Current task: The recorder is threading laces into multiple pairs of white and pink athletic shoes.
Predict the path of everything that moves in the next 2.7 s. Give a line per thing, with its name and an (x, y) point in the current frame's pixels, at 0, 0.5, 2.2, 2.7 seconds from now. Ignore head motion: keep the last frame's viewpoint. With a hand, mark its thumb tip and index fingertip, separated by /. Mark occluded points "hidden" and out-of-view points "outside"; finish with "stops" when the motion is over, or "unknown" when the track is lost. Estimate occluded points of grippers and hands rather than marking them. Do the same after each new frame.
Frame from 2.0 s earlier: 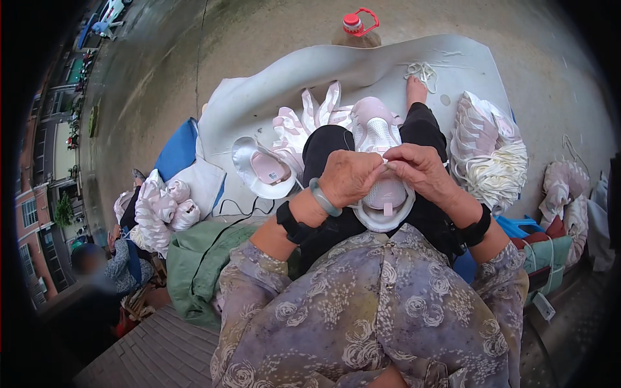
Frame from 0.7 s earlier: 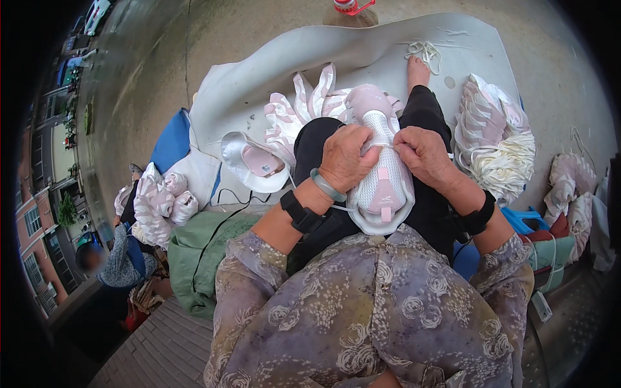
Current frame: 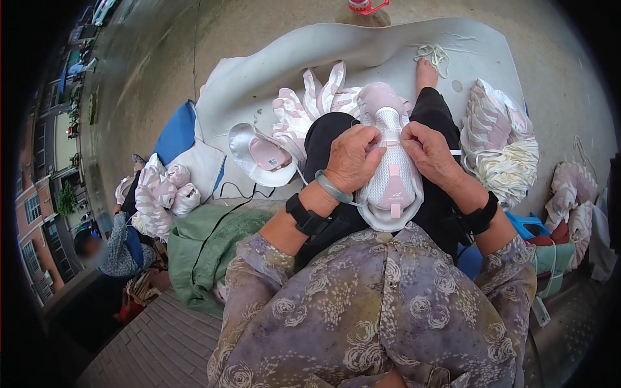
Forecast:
white shoelace: (390, 144) (389, 143) (367, 140) (386, 129)
left hand: (381, 149)/(378, 139) (383, 144)/(382, 138) (126, 142)/(127, 140) (57, 142)/(57, 134)
right hand: (405, 145)/(406, 140) (394, 142)/(398, 143) (488, 92)/(487, 84) (417, 63)/(418, 59)

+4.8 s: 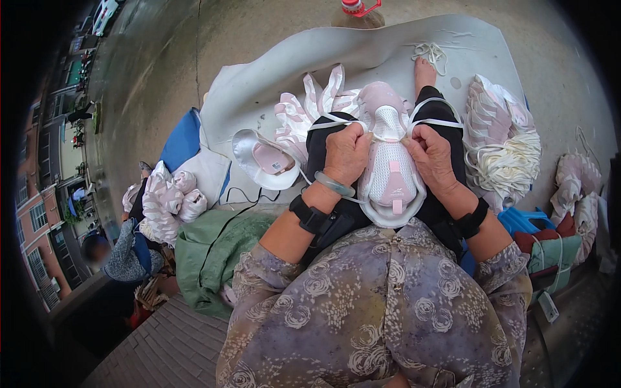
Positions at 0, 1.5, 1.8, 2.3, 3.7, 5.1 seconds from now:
white and pink shoe upper: (389, 157) (391, 157) (389, 172) (387, 169) (388, 159) (387, 161)
white shoelace: (388, 140) (401, 136) (410, 127) (386, 142) (395, 143) (394, 152)
left hand: (369, 136)/(363, 143) (375, 152)/(371, 146) (377, 151)/(370, 146) (378, 152)/(372, 145) (375, 151)/(368, 148) (374, 172)/(369, 167)
right hand: (406, 143)/(413, 140) (410, 157)/(410, 142) (383, 154)/(384, 150) (384, 153)/(390, 148) (474, 191)/(480, 175) (406, 166)/(407, 141)

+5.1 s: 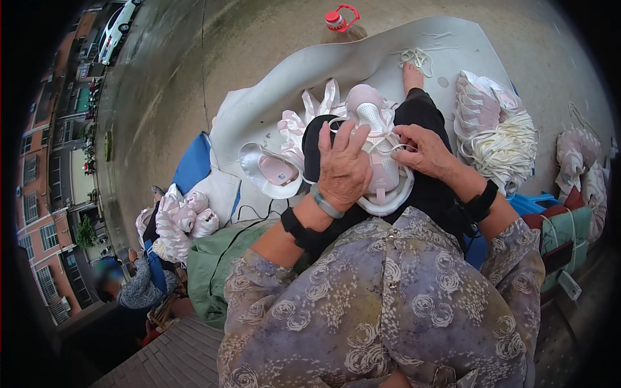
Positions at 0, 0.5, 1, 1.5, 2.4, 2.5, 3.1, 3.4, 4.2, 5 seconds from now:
white shoelace: (383, 144) (379, 138) (376, 139) stops
left hand: (366, 163)/(362, 159) (271, 218)/(268, 220) (334, 123)/(329, 119) (329, 112)/(331, 112) (353, 146)/(350, 144) (364, 156)/(360, 151) (334, 128)/(336, 132) (329, 118)/(340, 114) (355, 137)/(349, 140) (356, 142)/(357, 140)
right hand: (397, 155)/(396, 134) (404, 129)/(402, 113) (399, 111)/(399, 120) (409, 110)/(406, 121) (408, 166)/(416, 168) (409, 165)/(416, 166) (398, 149)/(401, 145) (418, 159)/(419, 158) (439, 179)/(439, 177) (436, 178)/(437, 176)

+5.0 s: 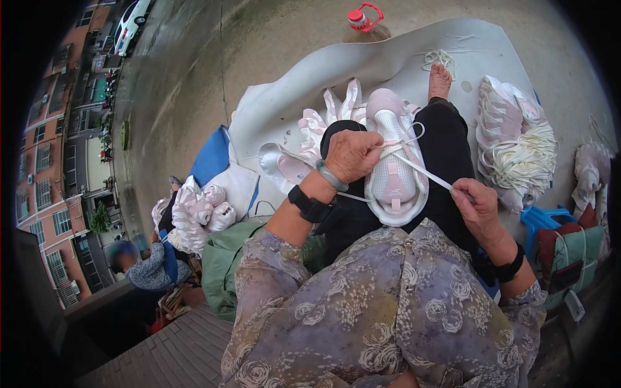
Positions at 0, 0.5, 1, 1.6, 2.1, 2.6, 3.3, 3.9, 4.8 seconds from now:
left hand: (379, 149)/(379, 147) (386, 143)/(382, 143) (381, 145)/(381, 144) (380, 155)/(387, 148) (372, 156)/(378, 148) (367, 150)/(372, 139) (371, 145)/(374, 140) (368, 140)/(375, 131) (363, 138)/(354, 127)
right hand: (456, 191)/(457, 189) (454, 192)/(456, 190) (423, 129)/(437, 139) (417, 129)/(422, 141) (417, 146)/(426, 151) (409, 140)/(421, 145) (415, 129)/(426, 145) (419, 122)/(431, 140) (455, 172)/(452, 152)

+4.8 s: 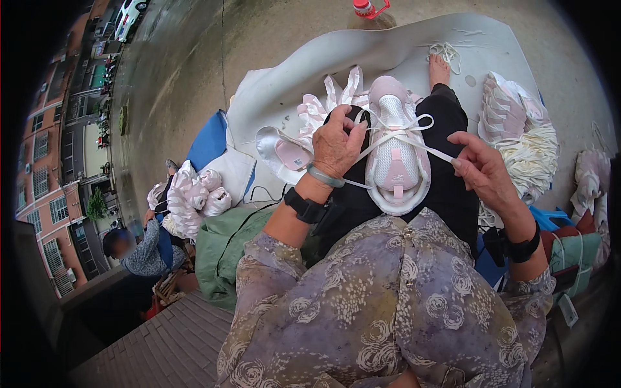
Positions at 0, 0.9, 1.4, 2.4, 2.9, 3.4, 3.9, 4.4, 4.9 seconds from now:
white and pink shoe upper: (396, 146) (396, 146) (396, 146) (395, 147) (407, 140) (406, 135) (388, 152) stops
white shoelace: (397, 134) (388, 199) (413, 136) (412, 138) (302, 193) (407, 191) (426, 191) (429, 176) (430, 177)
left hand: (361, 125)/(352, 113) outside (403, 147)/(413, 151) (391, 88)/(383, 62) (403, 105)/(397, 77) (400, 102)/(397, 76) (430, 190)/(424, 195) (426, 196)/(414, 204) (429, 198)/(418, 199)

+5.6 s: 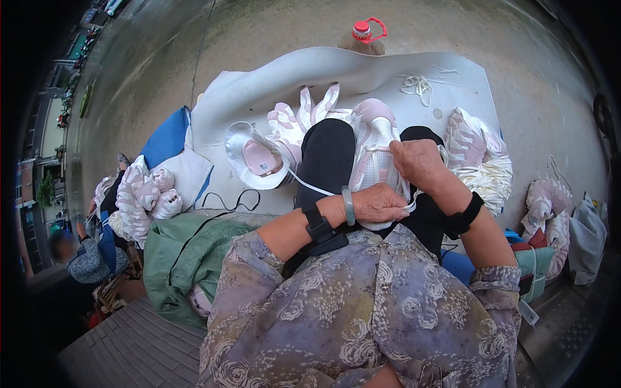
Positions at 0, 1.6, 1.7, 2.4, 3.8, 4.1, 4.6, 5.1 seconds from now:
white and pink shoe upper: (376, 162) (382, 163) (382, 164) (381, 166) (380, 191) stops
white shoelace: (408, 202) (405, 184) (405, 185) (406, 185) (409, 171) (427, 196) (430, 208) (400, 169)
left hand: (407, 215)/(394, 215) (408, 214)/(393, 217) (408, 214)/(393, 217) (419, 257)/(403, 250) (437, 237)/(418, 231) (466, 183)/(455, 190) (451, 186)/(448, 187) (461, 255)/(455, 247)
right hand: (396, 156)/(399, 152) (403, 146)/(402, 147) (404, 145)/(403, 146) (381, 133)/(387, 134) (410, 176)/(406, 170) (400, 178)/(402, 157) (410, 193)/(407, 175) (414, 148)/(406, 143)

